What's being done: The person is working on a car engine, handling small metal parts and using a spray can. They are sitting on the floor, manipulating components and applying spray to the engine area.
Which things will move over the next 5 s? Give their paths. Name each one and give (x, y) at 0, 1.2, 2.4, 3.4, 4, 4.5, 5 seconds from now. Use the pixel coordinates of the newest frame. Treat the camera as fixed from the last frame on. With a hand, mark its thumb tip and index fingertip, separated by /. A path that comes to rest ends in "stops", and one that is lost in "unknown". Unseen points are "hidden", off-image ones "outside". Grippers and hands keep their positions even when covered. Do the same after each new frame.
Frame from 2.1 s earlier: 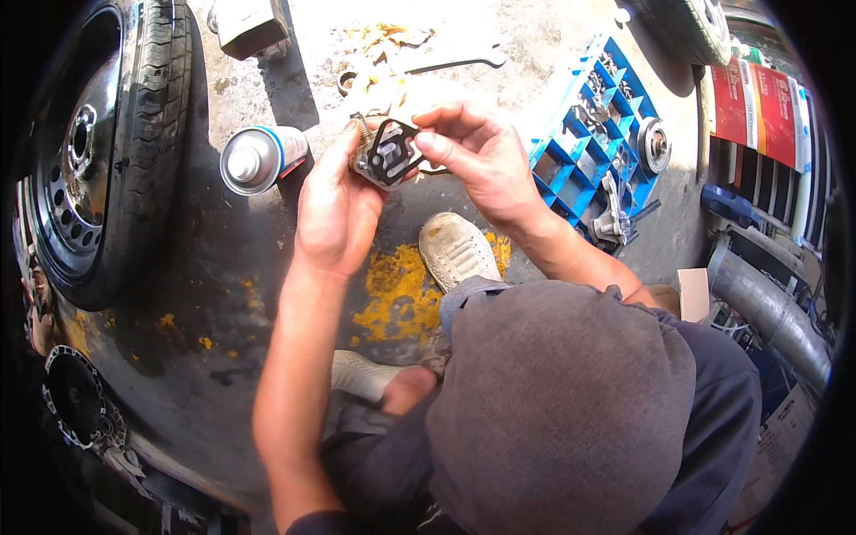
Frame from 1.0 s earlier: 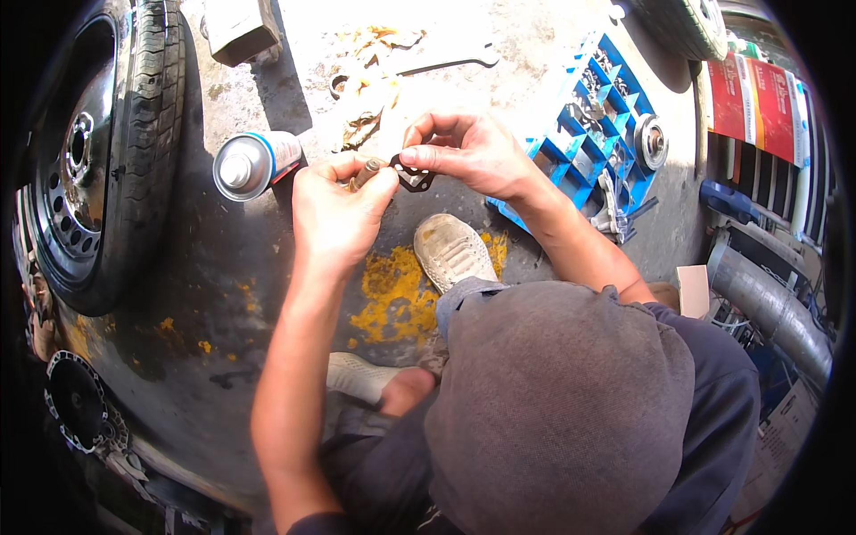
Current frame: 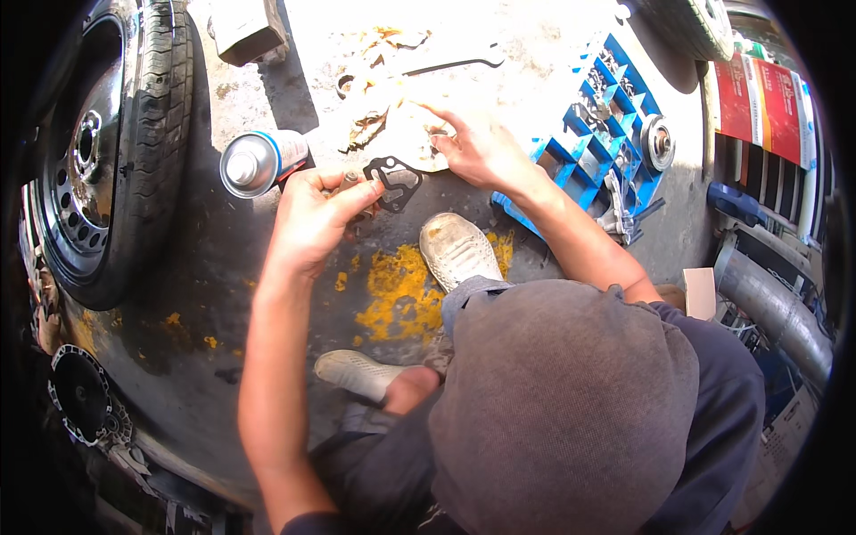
metal timing chain tensioner: (356, 189) (378, 178) (368, 167) (368, 166) (362, 167) (382, 183) (370, 169)
black gasket: (393, 183) (383, 175) hidden (380, 159) (382, 160) (382, 178) (384, 138)
left hand: (379, 183)/(377, 193) (317, 131)/(389, 125) (307, 135)/(374, 124) (314, 135)/(372, 117) (313, 137)/(372, 119) (336, 140)/(388, 130) (319, 140)/(379, 130)
right hand: (420, 134)/(431, 124) (388, 153)/(377, 141) (425, 149)/(405, 137) (398, 141)/(393, 135) (400, 143)/(391, 137) (372, 154)/(366, 155) (404, 136)/(397, 123)

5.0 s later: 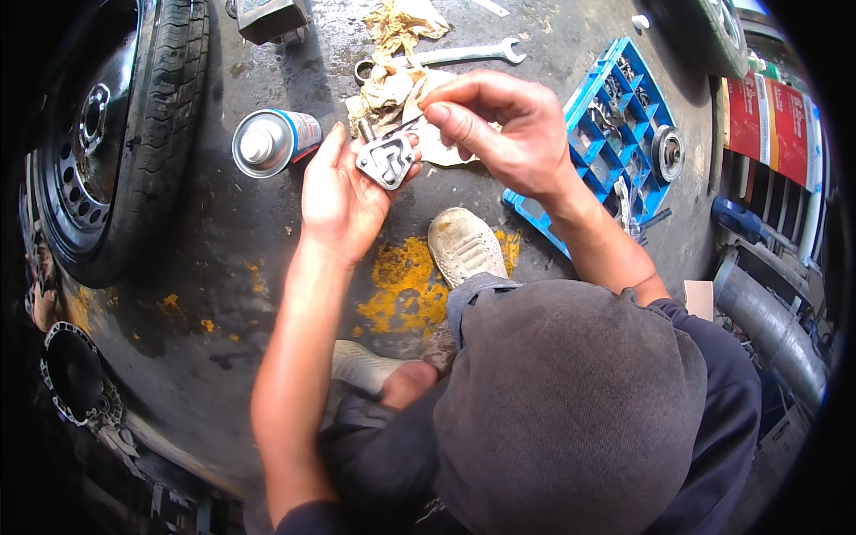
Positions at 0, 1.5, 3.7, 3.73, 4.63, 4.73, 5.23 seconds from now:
black gasket: (407, 126) (386, 145) (394, 146) (395, 145) hidden hidden hidden
left hand: (335, 125)/(397, 120) (331, 122)/(391, 111) (392, 144)/(403, 108) (393, 142)/(403, 105) unknown
right hand: (428, 125)/(420, 112) (399, 191)/(402, 174) (426, 129)/(414, 115) (428, 129)/(415, 114) unknown

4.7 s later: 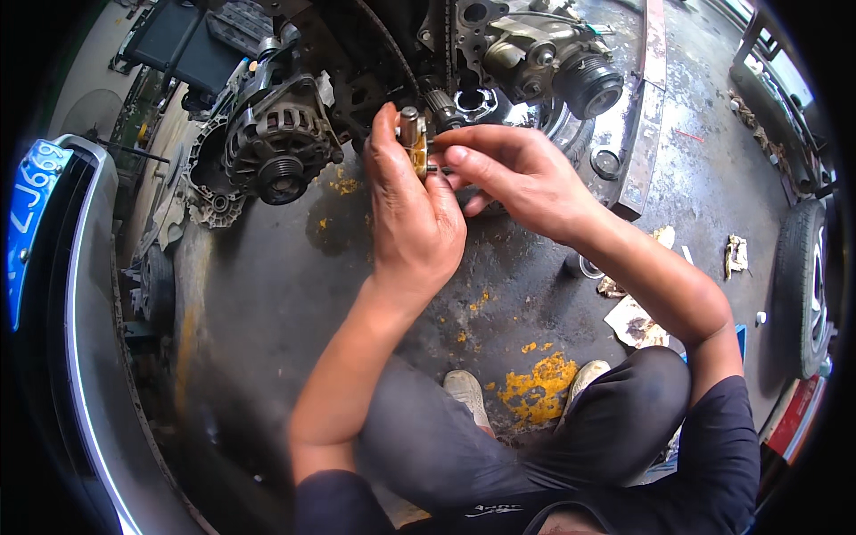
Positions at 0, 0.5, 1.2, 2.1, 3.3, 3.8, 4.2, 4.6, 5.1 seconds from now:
metal timing chain tensioner: (416, 147) (386, 131) (345, 139) (383, 130) (375, 125) (374, 124) (376, 124) (383, 123) (392, 124)
steel mounting bolt: (436, 163) hidden hidden hidden (399, 113) (392, 111) (397, 122) (400, 116) (408, 125)
left hand: (430, 167)/(390, 110) (387, 159)/(374, 113) (325, 128)/(350, 132) (358, 136)/(372, 122) (348, 133)/(380, 119) (349, 139)/(382, 119) (349, 131)/(391, 119) (358, 135)/(395, 124) (367, 134)/(399, 125)
right hand: (449, 160)/(434, 150) (382, 136)/(369, 152) (367, 149)/(357, 120) (398, 135)/(397, 112) (396, 128)/(402, 122) (400, 124)/(402, 120) (407, 143)/(411, 128) (406, 123)/(412, 122) (407, 126)/(404, 139)

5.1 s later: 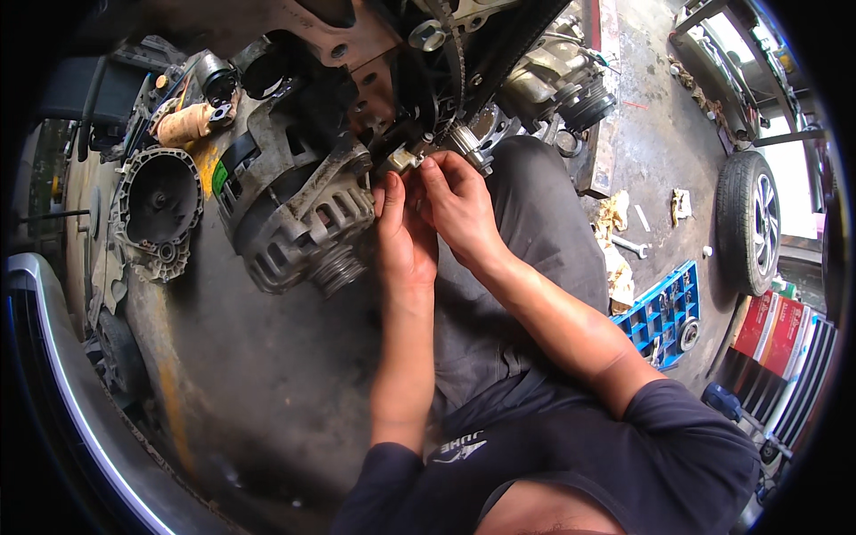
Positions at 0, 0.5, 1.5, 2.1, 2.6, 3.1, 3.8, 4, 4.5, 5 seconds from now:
left hand: (382, 178)/(409, 159) (378, 177)/(409, 159) (369, 167)/(406, 176) (371, 164)/(404, 173) (378, 160)/(404, 178) (380, 156)/(400, 164) (379, 153)/(395, 152) (382, 151)/(398, 158) (372, 152)/(403, 170) (369, 146)/(418, 136)
right hand: (424, 162)/(416, 173) (427, 160)/(418, 181) (423, 150)/(408, 178) (424, 149)/(411, 180) (421, 150)/(407, 174) (420, 152)/(410, 174) (414, 152)/(401, 176) (420, 143)/(407, 167) (419, 145)/(405, 172) (425, 153)/(416, 169)

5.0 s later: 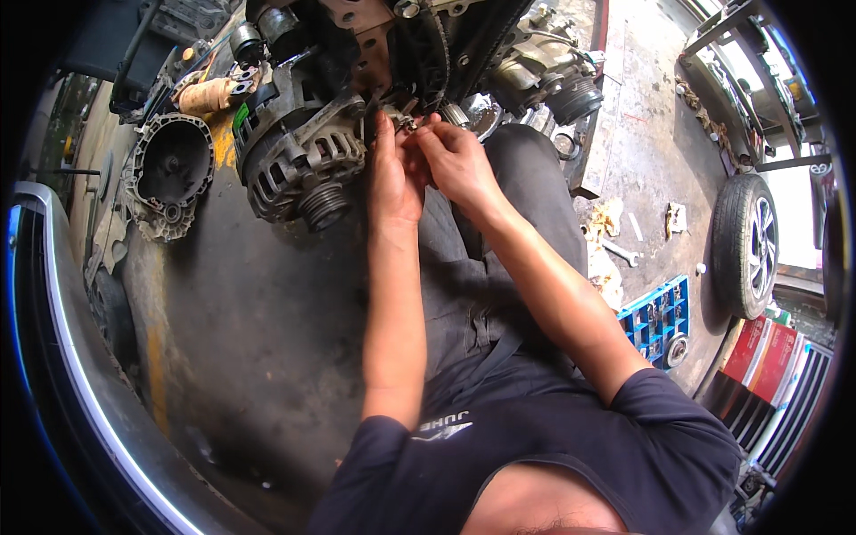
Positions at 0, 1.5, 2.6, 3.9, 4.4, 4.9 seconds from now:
metal timing chain tensioner: (399, 120) (403, 116) (396, 119) (390, 127) (389, 125) (374, 120)
left hand: (374, 117)/(418, 115) (378, 113)/(406, 100) (370, 137)/(408, 122) (366, 146)/(393, 128) (363, 135)/(392, 125) (355, 130)/(385, 134)
right hand: (421, 126)/(412, 141) (427, 117)/(449, 97) (406, 129)/(419, 97) (415, 137)/(412, 116) (415, 108)/(395, 131) (398, 97)/(378, 119)

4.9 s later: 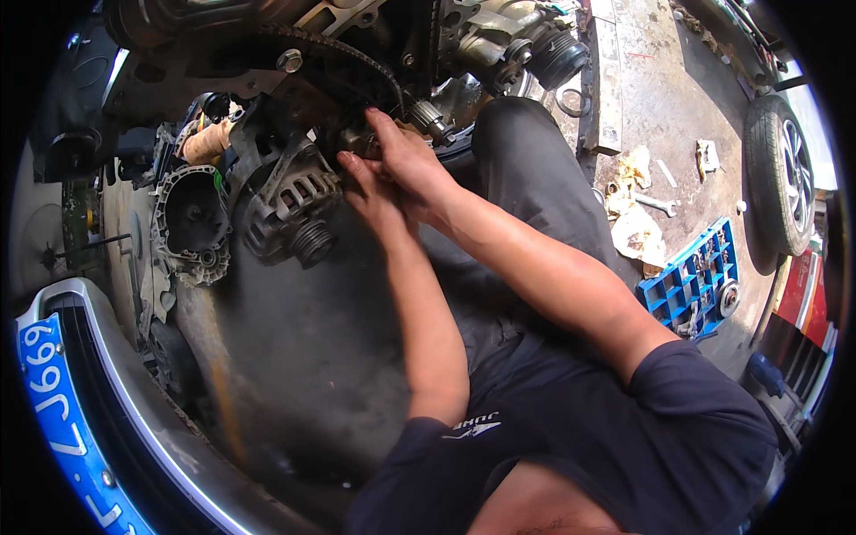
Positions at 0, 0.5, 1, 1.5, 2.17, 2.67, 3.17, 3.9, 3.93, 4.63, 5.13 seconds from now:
left hand: (340, 155)/(375, 146) (333, 152)/(370, 139) (343, 171)/(376, 156) (350, 165)/(373, 152) (352, 166)/(357, 155) (358, 174)/(354, 160) (356, 176)/(355, 166) (365, 159)/(363, 165) (364, 159)/(362, 164) (366, 156)/(364, 157) (367, 156)/(369, 167)
right hand: (371, 112)/(361, 137) (374, 117)/(364, 137) (377, 122)/(364, 146) (368, 120)/(369, 163) (362, 124)/(354, 151) (366, 124)/(354, 163) (362, 127)/(349, 164) (361, 123)/(362, 171) (361, 122)/(363, 169) (365, 117)/(367, 161) (360, 126)/(368, 167)

